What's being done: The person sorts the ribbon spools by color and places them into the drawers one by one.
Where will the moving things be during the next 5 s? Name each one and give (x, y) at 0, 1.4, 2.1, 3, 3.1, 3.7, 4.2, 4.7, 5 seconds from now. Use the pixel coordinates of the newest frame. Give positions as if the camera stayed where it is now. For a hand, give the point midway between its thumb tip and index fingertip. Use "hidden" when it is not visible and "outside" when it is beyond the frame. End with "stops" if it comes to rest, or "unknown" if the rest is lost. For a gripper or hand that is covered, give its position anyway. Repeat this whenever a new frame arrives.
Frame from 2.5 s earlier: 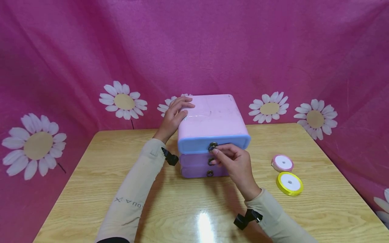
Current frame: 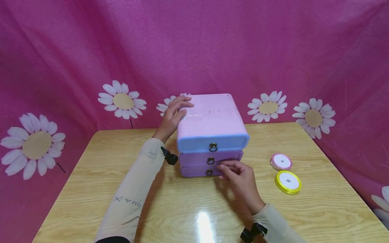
purple drawer: (211, 159) (211, 159) (211, 160) (212, 163) (213, 164) (214, 167) (214, 169) (216, 172) (216, 174)
right hand: (222, 163) (214, 163) (215, 165) (217, 170) (218, 171) (220, 178) (221, 184) (222, 188) (223, 190)

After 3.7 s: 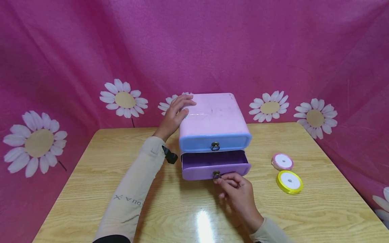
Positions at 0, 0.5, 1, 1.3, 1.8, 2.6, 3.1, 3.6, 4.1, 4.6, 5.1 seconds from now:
purple drawer: (216, 166) (216, 169) (217, 171) (218, 173) (218, 176) stops
right hand: (221, 177) (222, 183) (223, 187) (224, 189) (225, 195) (226, 203) (225, 204) (227, 205) (242, 204) (262, 194) (281, 177)

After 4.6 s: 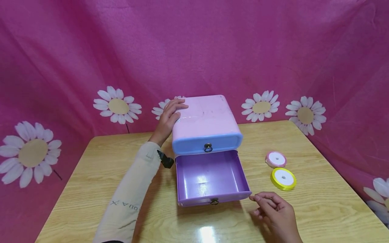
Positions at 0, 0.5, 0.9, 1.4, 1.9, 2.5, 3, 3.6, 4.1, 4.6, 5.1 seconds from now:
yellow ribbon spool: (283, 178) (283, 178) (283, 178) (283, 178) (281, 177) (281, 177) (281, 176) (279, 172) (276, 168) (270, 164) (261, 164)
right hand: (256, 192) (273, 174) (279, 164) (279, 172) (280, 175) (280, 176) (278, 175) (276, 169) (274, 164) (269, 162) (260, 162)

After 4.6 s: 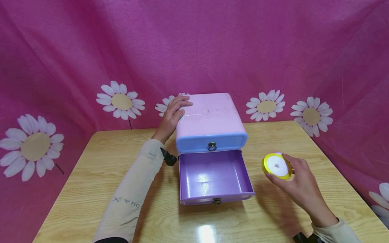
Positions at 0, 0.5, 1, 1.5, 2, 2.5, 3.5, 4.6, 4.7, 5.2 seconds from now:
yellow ribbon spool: (277, 166) (268, 166) (260, 166) (251, 166) (241, 167) (235, 167) (224, 171) (216, 172) stops
right hand: (274, 164) (264, 163) (257, 165) (248, 164) (241, 165) (236, 167) (225, 170) (219, 172) stops

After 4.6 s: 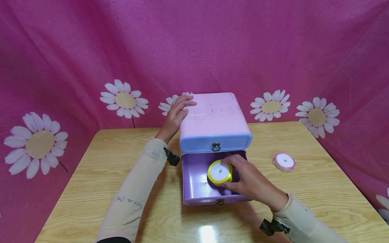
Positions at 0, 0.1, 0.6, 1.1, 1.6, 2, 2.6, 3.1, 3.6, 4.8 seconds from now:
right hand: (223, 173) (223, 173) (223, 173) (222, 172) (224, 171) (226, 172) (229, 176) (231, 185) (231, 199) (231, 209)

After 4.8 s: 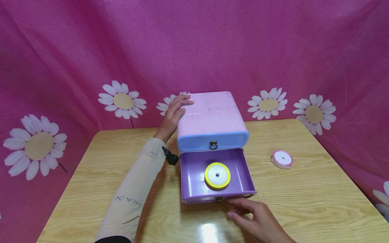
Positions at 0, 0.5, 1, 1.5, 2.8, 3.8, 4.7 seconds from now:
right hand: (229, 206) (225, 206) (223, 202) (224, 201) (224, 199) (223, 191) (222, 182)

